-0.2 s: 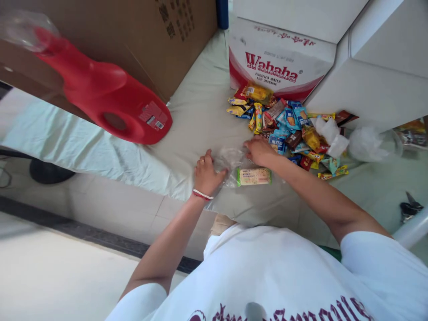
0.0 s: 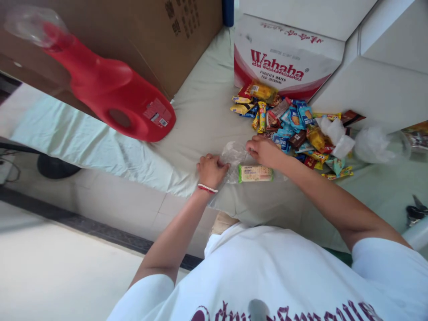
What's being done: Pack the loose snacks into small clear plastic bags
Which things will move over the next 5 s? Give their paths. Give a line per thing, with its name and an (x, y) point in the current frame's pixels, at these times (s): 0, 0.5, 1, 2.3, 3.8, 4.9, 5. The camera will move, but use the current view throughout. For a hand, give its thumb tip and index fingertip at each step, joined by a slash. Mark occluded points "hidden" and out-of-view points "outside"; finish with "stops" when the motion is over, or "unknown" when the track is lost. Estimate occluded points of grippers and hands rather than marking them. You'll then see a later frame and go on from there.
green and cream snack packet: (255, 174) (249, 173) (251, 174) (256, 171) (290, 189) (411, 135) (419, 131)
small clear plastic bag: (241, 164) (245, 175) (250, 173) (263, 173) (296, 192) (412, 136) (419, 133)
left hand: (228, 166)/(222, 166) (218, 172)/(221, 174) (219, 143)/(221, 148) (253, 177)/(253, 167) (283, 199)/(285, 196) (233, 199)/(237, 196) (234, 198)/(237, 196)
right hand: (251, 152)/(248, 154) (255, 188)/(251, 189) (255, 189)/(249, 188) (278, 171)/(276, 168) (298, 198)/(295, 188) unknown

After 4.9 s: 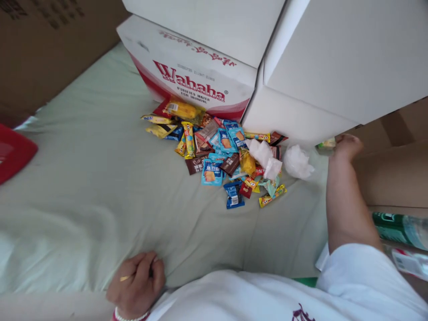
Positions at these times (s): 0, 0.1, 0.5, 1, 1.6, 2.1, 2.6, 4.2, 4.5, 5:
small clear plastic bag: (273, 169) (273, 169) (282, 170) (202, 243) (207, 239) (216, 241) (212, 229) (215, 252) (205, 243) (203, 232)
left hand: (152, 260)/(158, 254) (154, 258)/(158, 254) (155, 261)/(160, 257) (196, 244)/(203, 238) (195, 256)/(199, 253) (178, 264)/(179, 259) (163, 255)/(159, 254) (195, 248)/(206, 233) (195, 227)/(192, 246) (175, 218)/(177, 228)

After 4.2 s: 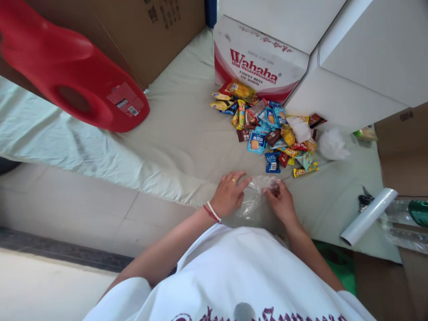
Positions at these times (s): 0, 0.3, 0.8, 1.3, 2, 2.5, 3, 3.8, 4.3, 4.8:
small clear plastic bag: (255, 198) (251, 187) (249, 180) (243, 175) (243, 170) (244, 193) (254, 196) (240, 193) (245, 193) (248, 194)
brown chocolate snack packet: (244, 135) (244, 135) (244, 135) (244, 135) (244, 135) (244, 135) (244, 135) (244, 135) (242, 132) (268, 104)
left hand: (243, 190)/(251, 181) (246, 173)/(242, 186) (233, 163)/(232, 173) (230, 164)/(229, 171) (231, 164)/(232, 167) (216, 171)/(214, 176) (233, 189)/(237, 189) (227, 197)/(230, 167) (224, 201)/(230, 169) (226, 202)/(228, 168)
right hand: (264, 189)/(268, 183) (281, 172)/(273, 174) (265, 180)/(264, 184) (244, 206)/(237, 210) (238, 184)/(233, 184) (281, 183)/(283, 182) (281, 188)/(280, 190) (278, 146)/(267, 137) (246, 136)/(242, 126) (258, 115)/(263, 95)

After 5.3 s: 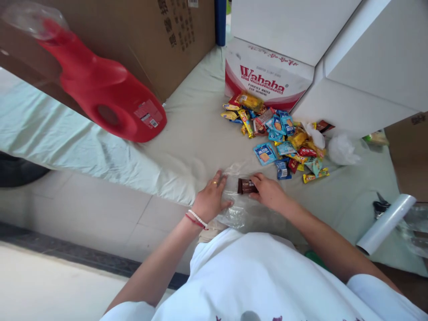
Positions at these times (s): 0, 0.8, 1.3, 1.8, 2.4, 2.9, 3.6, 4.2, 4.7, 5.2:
small clear plastic bag: (246, 198) (249, 198) (250, 182) (239, 181) (258, 184) (244, 179) (291, 187) (381, 145) stops
brown chocolate snack packet: (248, 186) (252, 188) (252, 188) (245, 184) (253, 183) (244, 179) (289, 187) (381, 146) stops
small clear plastic bag: (315, 136) (315, 136) (315, 136) (315, 136) (315, 136) (315, 136) (315, 136) (315, 136) (315, 136) (317, 144)
left hand: (229, 201)/(227, 176) (214, 214)/(227, 208) (222, 176)/(215, 165) (222, 175)/(223, 174) (257, 184)/(261, 182) (246, 181)/(240, 172) (279, 214)/(292, 196) (227, 191)/(229, 188) (228, 191)/(231, 189) (235, 193)/(236, 195)
right hand: (250, 194)/(248, 181) (275, 224)/(270, 226) (265, 163)/(263, 155) (252, 178)/(245, 178) (270, 185)/(262, 179) (252, 177)/(246, 176) (293, 195)/(293, 190) (385, 148)/(387, 149) (389, 125)/(384, 123) (318, 146)/(313, 146)

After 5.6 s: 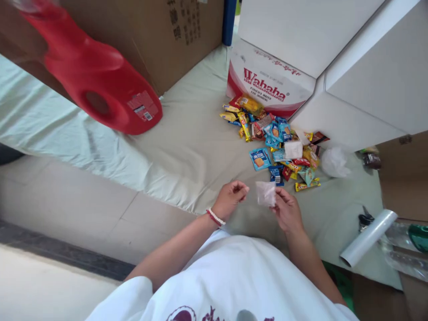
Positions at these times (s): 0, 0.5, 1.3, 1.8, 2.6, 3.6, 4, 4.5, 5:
small clear plastic bag: (265, 193) (246, 195) (250, 200) (237, 200) (242, 189) (260, 203) (245, 188) (246, 179) (244, 194)
left hand: (254, 188)/(247, 193) (245, 190)/(242, 197) (236, 184)/(228, 195) (238, 186)/(231, 197) (223, 192)/(222, 200) (253, 189)/(248, 188) (241, 181)/(232, 186) (230, 179)/(226, 188) (229, 191)/(225, 199)
right hand: (271, 192)/(268, 192) (270, 192)/(273, 196) (265, 192)/(266, 195) (245, 199)/(240, 199) (260, 199)/(259, 200) (276, 189)/(277, 192) (272, 192)/(269, 191) (269, 184)/(270, 183) unknown

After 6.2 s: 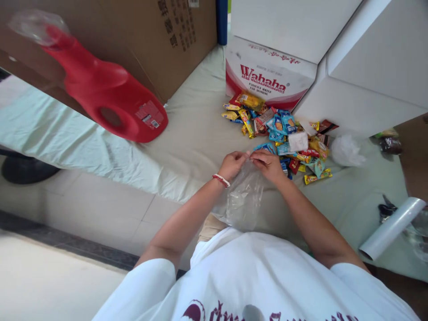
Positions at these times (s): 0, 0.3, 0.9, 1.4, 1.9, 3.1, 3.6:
small clear plastic bag: (243, 194) (247, 197) (251, 204) (239, 172) (249, 174) (261, 185) (250, 184)
left hand: (247, 153)/(246, 161) (250, 158)/(246, 163) (254, 167)/(251, 171) (214, 151)/(213, 148) (230, 177)/(236, 164) (231, 181)/(231, 189) (213, 174)/(218, 170)
right hand: (253, 160)/(249, 161) (263, 166)/(260, 165) (259, 174)/(258, 174) (279, 167)/(283, 169) (279, 172)/(284, 174) (308, 194)/(299, 194) (230, 208)/(220, 192)

